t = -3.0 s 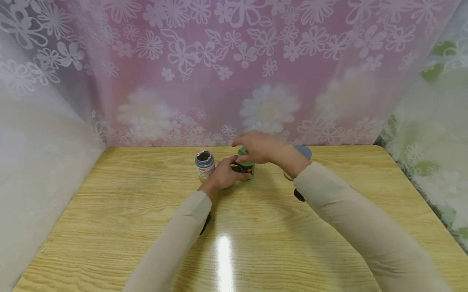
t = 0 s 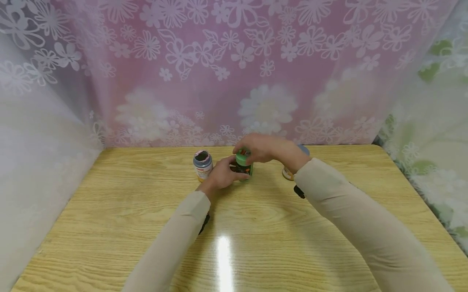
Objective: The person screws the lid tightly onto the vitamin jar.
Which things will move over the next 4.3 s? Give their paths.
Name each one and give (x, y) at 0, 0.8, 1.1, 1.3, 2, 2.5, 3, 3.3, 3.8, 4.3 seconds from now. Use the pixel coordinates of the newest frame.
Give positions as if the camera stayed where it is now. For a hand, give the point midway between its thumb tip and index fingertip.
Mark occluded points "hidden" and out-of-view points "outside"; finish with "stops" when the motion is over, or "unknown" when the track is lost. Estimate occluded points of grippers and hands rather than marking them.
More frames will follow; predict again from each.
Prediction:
left hand: (253, 168) (252, 169) (252, 169) (252, 169) (251, 167) (246, 164) (214, 162) (198, 160) (200, 168) (206, 171)
right hand: (244, 159) (242, 159) (242, 160) (242, 160) (242, 159) (245, 153) (247, 170) (234, 185) (219, 201) (213, 209)

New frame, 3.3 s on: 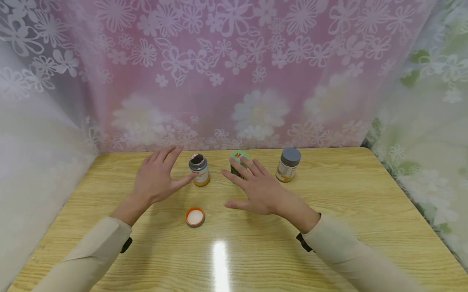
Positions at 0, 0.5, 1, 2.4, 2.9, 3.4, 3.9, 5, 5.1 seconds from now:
grey lid with orange inside: (195, 217) (195, 217) (195, 217) (195, 217) (191, 218) (189, 219) (193, 218) (194, 172) (193, 165)
left hand: (193, 162) (196, 170) (201, 173) (210, 171) stops
right hand: (229, 186) (215, 202) (209, 210) (197, 219) (195, 223) (195, 223) (199, 221) (195, 176) (194, 170)

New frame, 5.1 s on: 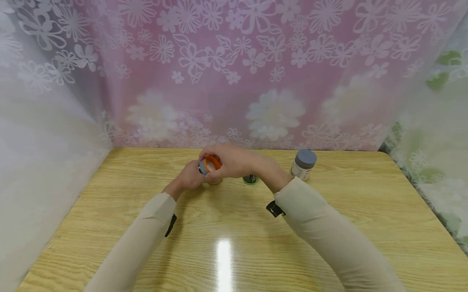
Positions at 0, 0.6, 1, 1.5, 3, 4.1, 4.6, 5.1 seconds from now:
grey lid with orange inside: (209, 165) (208, 147) (209, 148) (209, 150) (210, 155) stops
right hand: (208, 169) (206, 147) (209, 145) (210, 151) (208, 159) (206, 162) (204, 157) (208, 159)

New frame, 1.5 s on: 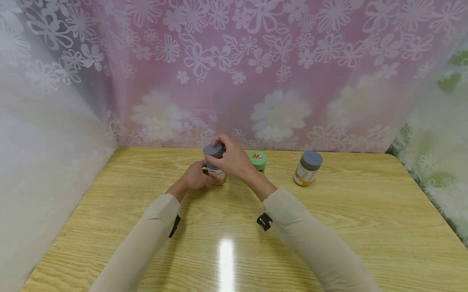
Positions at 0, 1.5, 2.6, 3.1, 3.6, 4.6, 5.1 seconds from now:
right hand: (215, 152) (213, 160) (211, 163) (209, 157) (212, 159) (210, 155) (213, 160)

